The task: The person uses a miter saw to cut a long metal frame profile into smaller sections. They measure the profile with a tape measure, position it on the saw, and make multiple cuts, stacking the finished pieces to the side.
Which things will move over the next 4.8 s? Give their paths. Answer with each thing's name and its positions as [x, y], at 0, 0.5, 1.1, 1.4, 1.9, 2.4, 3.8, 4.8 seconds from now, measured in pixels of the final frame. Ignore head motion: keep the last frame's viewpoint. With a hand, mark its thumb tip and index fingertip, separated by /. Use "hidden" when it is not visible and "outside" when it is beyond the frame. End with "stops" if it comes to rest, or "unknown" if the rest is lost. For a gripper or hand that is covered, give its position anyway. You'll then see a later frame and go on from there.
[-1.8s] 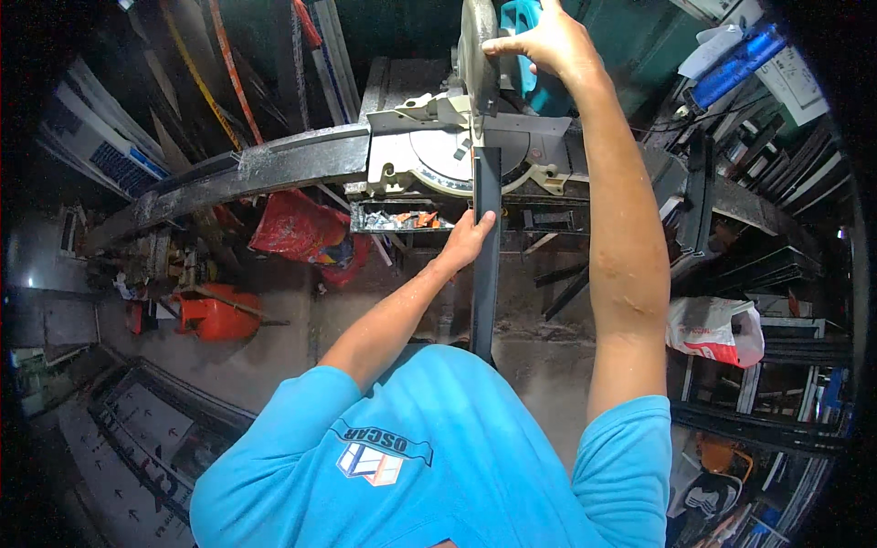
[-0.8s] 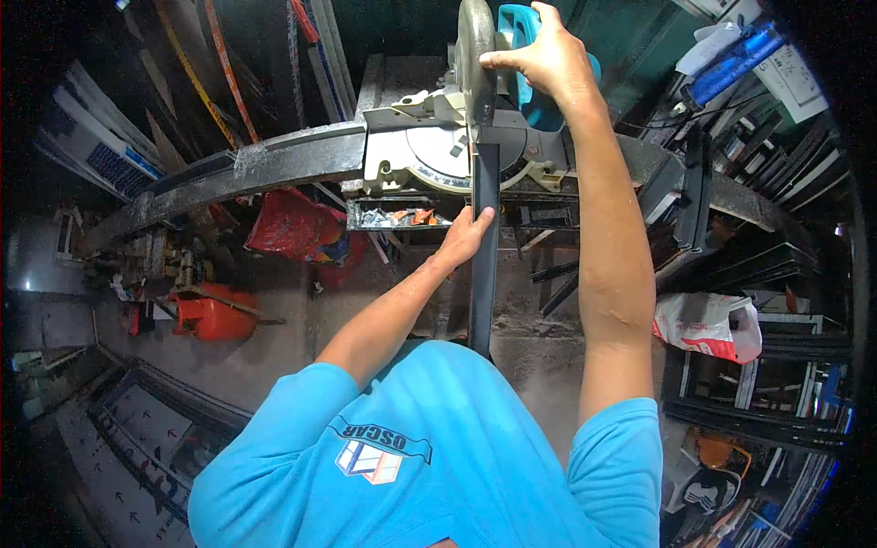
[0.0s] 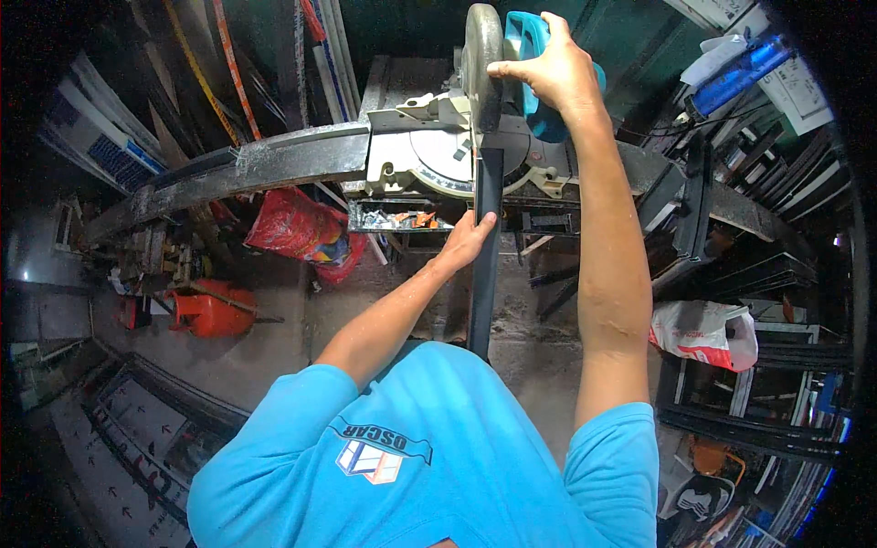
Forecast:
black metal frame profile: [485, 253] [485, 253] [486, 253] [486, 252] [485, 252] [486, 252] [313, 245] [365, 241]
miter saw head with teal handle: [510, 68] [509, 71] [509, 75] [509, 78] [508, 78] [509, 81] [496, 59] [509, 33]
left hand: [492, 213]/[485, 222] [492, 214]/[486, 223] [492, 213]/[487, 221] [492, 213]/[487, 221] [491, 213]/[485, 220] [492, 211]/[487, 221] [275, 220]/[298, 206] [380, 220]/[375, 218]
right hand: [491, 70]/[544, 17] [491, 75]/[546, 22] [491, 80]/[546, 26] [491, 83]/[547, 29] [490, 88]/[548, 34] [490, 92]/[548, 37] [505, 42]/[532, 8] [430, 207]/[434, 178]

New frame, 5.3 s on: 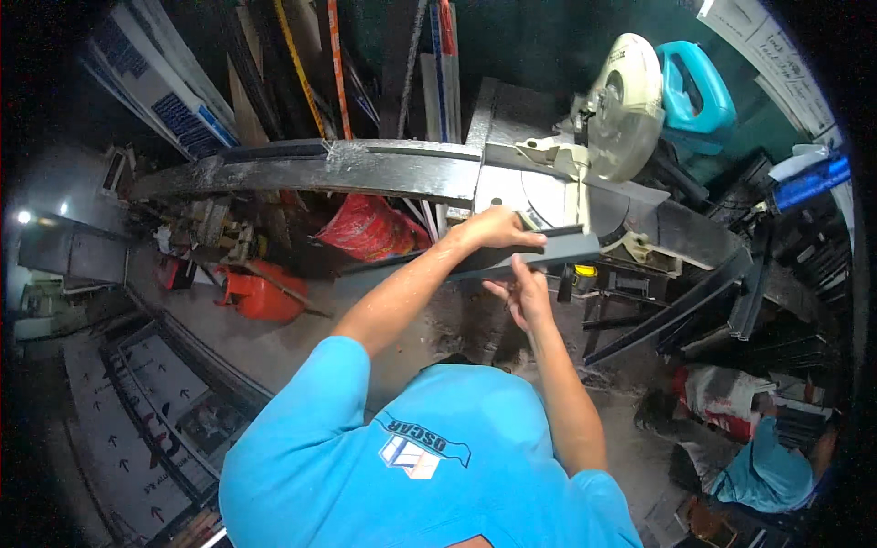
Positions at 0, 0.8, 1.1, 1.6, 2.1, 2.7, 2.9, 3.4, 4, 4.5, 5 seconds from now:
black metal frame profile: [473, 260] [457, 175] [438, 166] [455, 169] [463, 167] stops
miter saw head with teal handle: [651, 104] [651, 104] [651, 104] [642, 107] [638, 146] [633, 159] [633, 159] [631, 163] [638, 150] [636, 156] [636, 161]
left hand: [540, 243]/[514, 240] [489, 193]/[503, 180] [492, 180]/[503, 164] [503, 181]/[506, 167] [508, 180]/[514, 165] [508, 180]/[514, 163] [509, 180]/[514, 163] [503, 180]/[509, 161] [501, 179]/[504, 160] [508, 180]/[511, 165] [509, 180]/[511, 164]
right hand: [515, 257]/[505, 252] [504, 219]/[494, 218] [679, 76]/[675, 65] [690, 33]/[673, 61] [712, 109]/[688, 152] [710, 142]/[679, 174] [709, 142]/[678, 173] [700, 139]/[675, 164] [695, 116]/[670, 146] [708, 138]/[681, 163] [706, 149]/[679, 176]

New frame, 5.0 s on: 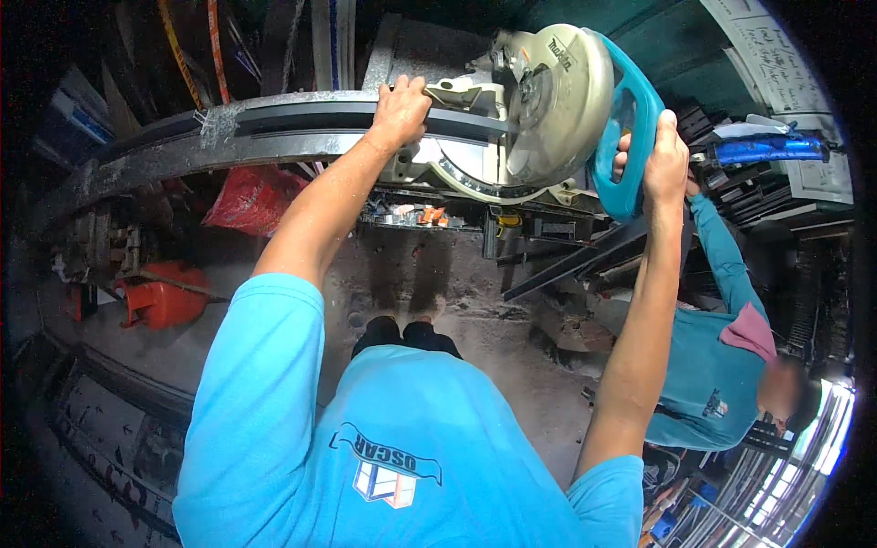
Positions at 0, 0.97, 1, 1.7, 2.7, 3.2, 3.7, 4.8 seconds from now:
black metal frame profile: [364, 115] [362, 115] [362, 115] [363, 115] [365, 114] [365, 115] [351, 120] [361, 199]
miter saw head with teal handle: [582, 112] [581, 109] [580, 109] [579, 110] [580, 114] [576, 116] [585, 102] [602, 54]
left hand: [418, 128]/[420, 110] [417, 126]/[419, 109] [417, 126]/[419, 109] [414, 123]/[418, 112] [417, 125]/[418, 109] [417, 127]/[420, 109] [406, 132]/[409, 111] [404, 220]/[413, 183]
right hand: [670, 112]/[632, 133] [670, 107]/[632, 129] [670, 107]/[632, 129] [669, 109]/[630, 130] [670, 113]/[629, 131] [667, 117]/[625, 137] [672, 81]/[633, 106] [536, 210]/[530, 211]

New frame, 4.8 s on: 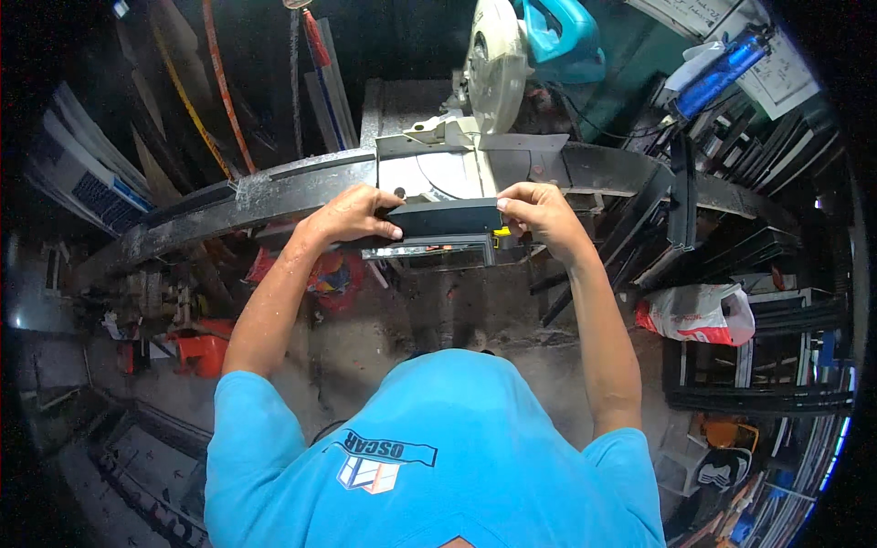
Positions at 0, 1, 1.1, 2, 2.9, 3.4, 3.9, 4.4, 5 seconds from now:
black metal frame profile: [359, 225] [377, 242] [358, 194] [332, 172] [364, 170] stops
miter saw head with teal handle: [523, 52] [523, 52] [523, 52] [523, 52] [531, 65] [525, 104] [526, 113] stops
left hand: [398, 238]/[404, 210] [398, 241]/[400, 218] [361, 198]/[357, 182] [338, 168]/[329, 179] [420, 167]/[415, 154] stops
right hand: [499, 202]/[497, 206] [529, 215]/[529, 222] [549, 222]/[548, 236] [626, 235]/[609, 234] outside/[557, 13] [583, 52]/[571, 94] [586, 71]/[570, 104] stops

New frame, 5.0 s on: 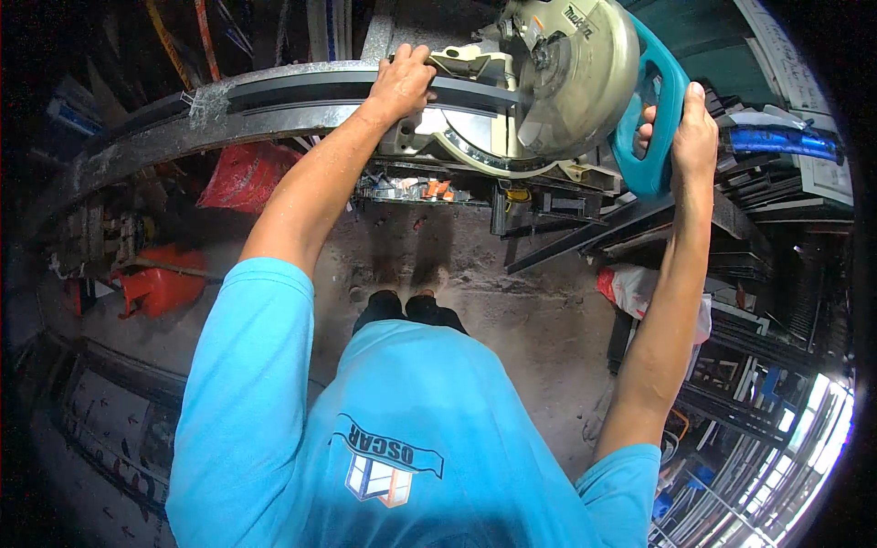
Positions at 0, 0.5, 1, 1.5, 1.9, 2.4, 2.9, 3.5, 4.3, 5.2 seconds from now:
black metal frame profile: [360, 85] [361, 86] [360, 86] [362, 85] [362, 84] [363, 85] [361, 84] [326, 111] [416, 229] [325, 253]
miter saw head with teal handle: [600, 84] [599, 84] [600, 85] [599, 87] [597, 87] [595, 88] [594, 87] [603, 64] [662, 50] [662, 50]
yellow tape measure: [519, 195] [519, 195] [519, 195] [519, 195] [519, 195] [519, 195] [519, 195] [519, 195] [519, 195] [501, 194]
left hand: [430, 94]/[429, 78] [429, 94]/[429, 78] [428, 95]/[428, 78] [428, 95]/[428, 78] [428, 94]/[429, 77] [427, 96]/[430, 76] [427, 96]/[428, 77] [395, 128]/[395, 105] [427, 241]/[445, 209] [292, 231]/[289, 178]
right hand: [695, 84]/[656, 101] [696, 84]/[655, 101] [696, 84]/[654, 101] [696, 88]/[654, 104] [694, 90]/[653, 105] [690, 95]/[650, 109] [692, 87]/[650, 101] [691, 20]/[656, 43] [560, 265]/[560, 266] [511, 209]/[512, 184]

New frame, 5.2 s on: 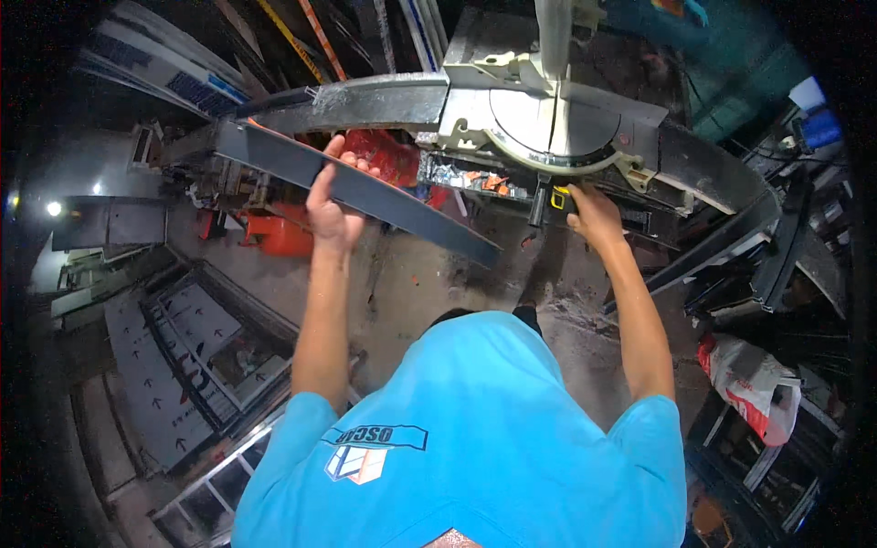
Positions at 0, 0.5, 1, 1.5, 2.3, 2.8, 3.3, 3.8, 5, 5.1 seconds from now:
black metal frame profile: [354, 190] [438, 190] [404, 202] [384, 198] [379, 202] [381, 199] [372, 206] [358, 220] [362, 226] [363, 225]
yellow tape measure: [560, 197] [529, 235] [488, 253] [424, 252] [400, 220] [407, 213] [448, 235] [509, 285] stops
left hand: [328, 167]/[340, 140] [451, 214]/[449, 170] [418, 211]/[422, 183] [364, 174]/[392, 163] [377, 183]/[386, 174] [385, 182]/[383, 170] [334, 164]/[353, 171] [275, 185]/[314, 180] [282, 191]/[318, 185] [283, 190]/[318, 186]
right hand: [572, 214]/[574, 189] [559, 206]/[516, 208] [481, 267]/[484, 214] [409, 248]/[421, 221] [385, 214]/[398, 187] [390, 209]/[401, 185] [429, 245]/[446, 216] [498, 297]/[508, 270] stops

